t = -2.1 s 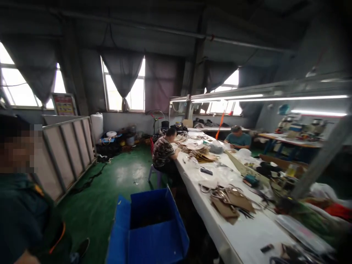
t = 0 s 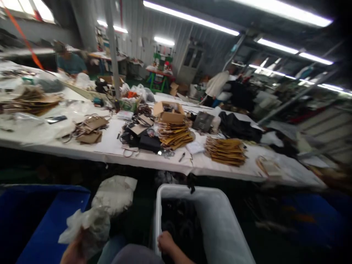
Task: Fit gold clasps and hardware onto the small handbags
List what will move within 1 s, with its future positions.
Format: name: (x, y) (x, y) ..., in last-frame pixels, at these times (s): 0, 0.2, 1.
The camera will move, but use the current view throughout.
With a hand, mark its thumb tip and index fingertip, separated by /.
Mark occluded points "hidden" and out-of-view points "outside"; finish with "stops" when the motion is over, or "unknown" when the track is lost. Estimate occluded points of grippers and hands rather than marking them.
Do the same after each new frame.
crumpled clear plastic bag: (88, 227) (84, 206) (73, 193)
left hand: (88, 227)/(86, 215) (83, 208)/(85, 196) (63, 194)/(71, 184)
right hand: (155, 233)/(157, 232) (156, 241)/(158, 246) (151, 247)/(155, 251)

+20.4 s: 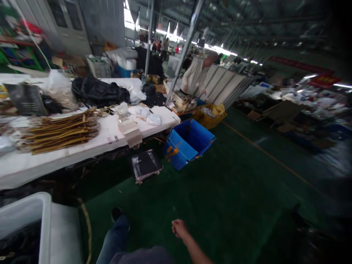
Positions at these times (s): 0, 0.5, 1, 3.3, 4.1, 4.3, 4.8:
right hand: (168, 217)/(171, 223) (135, 145)/(136, 145) (132, 115)/(132, 116) (129, 111)/(130, 110) (129, 107)/(129, 108) (130, 107)/(129, 107) (130, 113)/(129, 114)

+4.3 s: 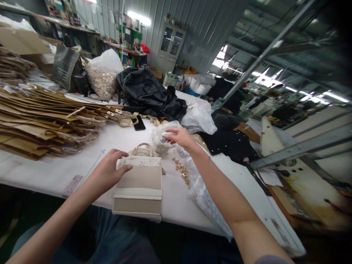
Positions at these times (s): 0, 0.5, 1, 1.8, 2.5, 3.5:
small metal clasp plate: (164, 137) (151, 156) (146, 161) (139, 166) stops
left hand: (131, 164)/(129, 157) (138, 171)/(135, 153) (134, 168)/(131, 154) (132, 169)/(136, 161) (133, 169)/(136, 162) (136, 165)/(137, 160)
right hand: (165, 136)/(164, 132) (151, 156)/(149, 153) (148, 161)/(145, 159) (141, 165)/(140, 165) (143, 164)/(140, 164) (145, 167)/(138, 164)

